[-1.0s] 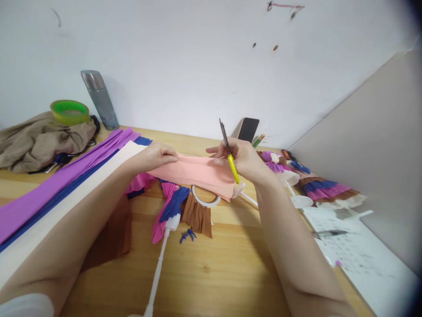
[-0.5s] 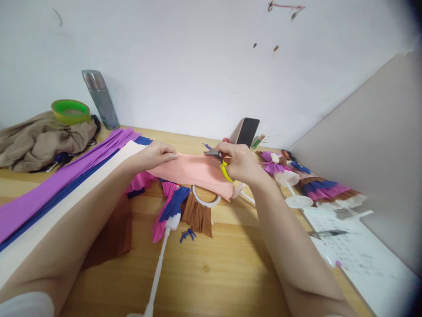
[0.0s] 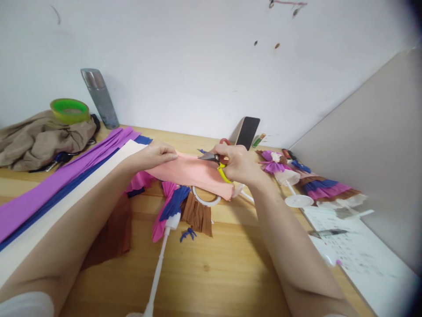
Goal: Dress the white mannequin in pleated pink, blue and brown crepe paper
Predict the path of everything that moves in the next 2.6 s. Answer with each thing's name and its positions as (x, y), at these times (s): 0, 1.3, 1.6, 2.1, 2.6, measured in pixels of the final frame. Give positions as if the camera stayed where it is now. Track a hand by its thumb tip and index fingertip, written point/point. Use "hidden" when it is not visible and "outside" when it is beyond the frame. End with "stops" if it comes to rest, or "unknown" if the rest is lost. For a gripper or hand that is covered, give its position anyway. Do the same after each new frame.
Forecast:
left hand: (178, 157)/(164, 161) (178, 155)/(176, 162) (178, 158)/(178, 161) (170, 157)/(173, 161) (176, 157)/(180, 152)
right hand: (217, 166)/(211, 164) (220, 162)/(218, 162) stops

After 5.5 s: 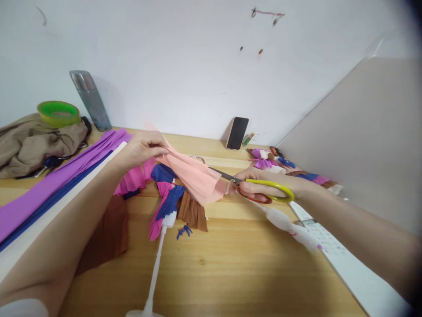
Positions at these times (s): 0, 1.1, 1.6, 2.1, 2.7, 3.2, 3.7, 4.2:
yellow-handled scissors: hidden (240, 182) (238, 182) (236, 182) (235, 185) (231, 184) stops
peach crepe paper sheet: (193, 175) (196, 177) (195, 179) (196, 179) (197, 181) stops
left hand: (169, 151)/(167, 155) (173, 155)/(169, 160) (175, 157)/(172, 162) (175, 157)/(172, 162) (176, 160)/(173, 164) (178, 161)/(174, 165) stops

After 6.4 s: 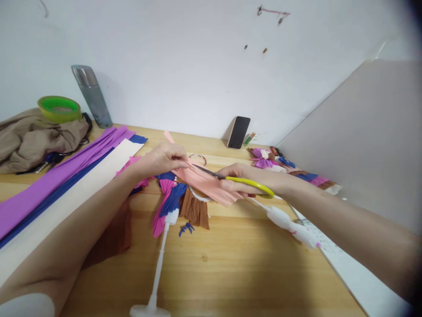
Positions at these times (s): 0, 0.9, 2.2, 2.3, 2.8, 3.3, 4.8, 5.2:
yellow-handled scissors: (226, 179) (223, 179) (220, 179) (220, 179) (222, 178) (247, 148) (229, 153) (231, 153)
peach crepe paper sheet: (204, 182) (202, 184) (204, 184) (203, 185) (202, 186) (206, 177) (199, 164) (200, 164)
left hand: (186, 165)/(182, 168) (186, 166)/(182, 169) (186, 170)/(183, 172) (185, 169)/(183, 172) (186, 166)/(184, 169) (187, 159)/(185, 163) (175, 142)/(171, 138) (175, 141)/(170, 140)
right hand: (217, 185)/(234, 192) (216, 190)/(230, 194) (213, 190)/(231, 190) (212, 189)/(231, 189) (213, 190)/(228, 190) (221, 166)/(230, 157) (217, 162)/(220, 157) (220, 162)/(221, 157)

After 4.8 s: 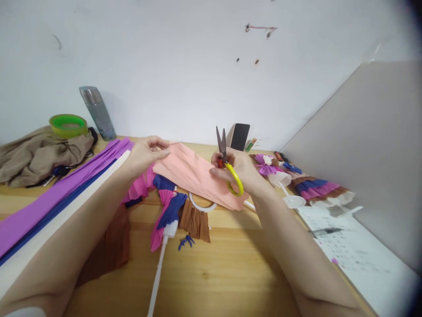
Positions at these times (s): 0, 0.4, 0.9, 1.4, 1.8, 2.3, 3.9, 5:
yellow-handled scissors: (226, 162) (227, 162) (227, 162) (227, 164) (228, 162) (228, 162) (218, 169) (218, 170)
left hand: (172, 153)/(168, 149) (172, 152)/(167, 151) (169, 144)/(161, 149) (172, 150)/(168, 152) (172, 150)/(170, 149) (171, 149)/(168, 148) (176, 155)/(176, 136) (173, 152)/(175, 151)

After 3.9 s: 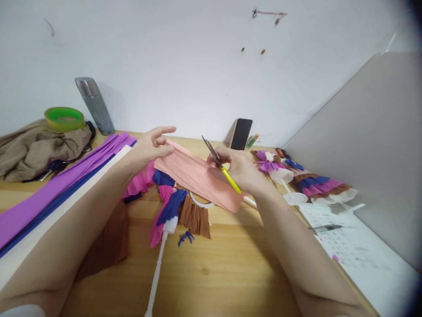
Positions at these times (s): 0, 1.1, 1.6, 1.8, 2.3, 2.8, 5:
yellow-handled scissors: (220, 165) (219, 166) (220, 165) (221, 165) (224, 165) (238, 154) hidden
peach crepe paper sheet: (196, 175) (198, 175) (199, 174) (200, 174) (202, 177) (203, 179) (206, 180)
left hand: (176, 150)/(176, 130) (173, 146)/(175, 145) (177, 148)/(172, 148) (179, 146)/(172, 147) (182, 158)/(171, 154) stops
right hand: (214, 168)/(212, 167) (214, 167)/(212, 165) (213, 166)/(211, 164) (214, 167)/(211, 165) (212, 170)/(210, 164) (237, 170)/(229, 142) unknown

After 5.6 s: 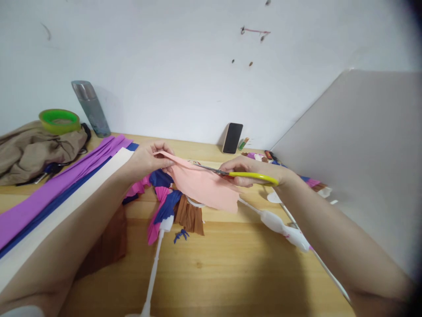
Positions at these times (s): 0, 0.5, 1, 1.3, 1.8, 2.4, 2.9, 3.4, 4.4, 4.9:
left hand: (177, 164)/(171, 158) (178, 164)/(170, 158) (178, 165)/(170, 158) (177, 165)/(172, 159) (179, 158)/(174, 161) (178, 159)/(175, 162) (177, 159)/(175, 156) (179, 160)/(176, 160) (180, 160)/(177, 162) (182, 163)/(178, 164)
right hand: (233, 183)/(227, 186) (233, 183)/(225, 186) (234, 182)/(230, 187) (232, 184)/(232, 187) (236, 183)/(240, 182) (228, 183)/(229, 184) (227, 182)/(235, 184) (227, 182)/(233, 182) (225, 179)/(230, 181) (224, 181)/(229, 181)

